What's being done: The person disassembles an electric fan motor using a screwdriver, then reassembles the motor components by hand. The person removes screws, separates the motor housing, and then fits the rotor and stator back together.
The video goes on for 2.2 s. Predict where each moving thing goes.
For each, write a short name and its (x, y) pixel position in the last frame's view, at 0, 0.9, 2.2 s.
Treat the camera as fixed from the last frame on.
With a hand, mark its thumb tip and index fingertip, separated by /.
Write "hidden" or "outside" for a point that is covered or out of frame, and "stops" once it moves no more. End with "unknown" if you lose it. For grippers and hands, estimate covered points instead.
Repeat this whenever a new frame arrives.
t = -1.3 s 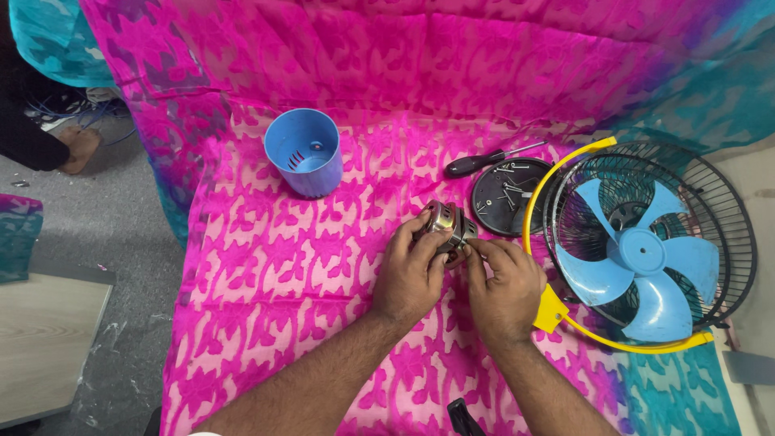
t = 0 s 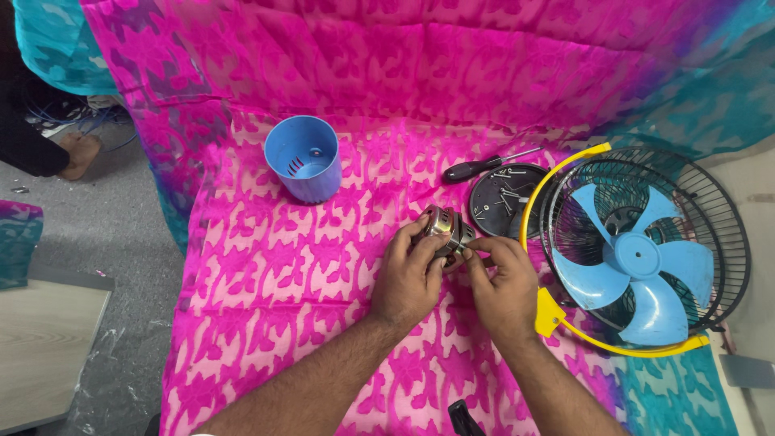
right hand: (470, 254)/(474, 246) (463, 265)/(477, 240) (457, 278)/(487, 240)

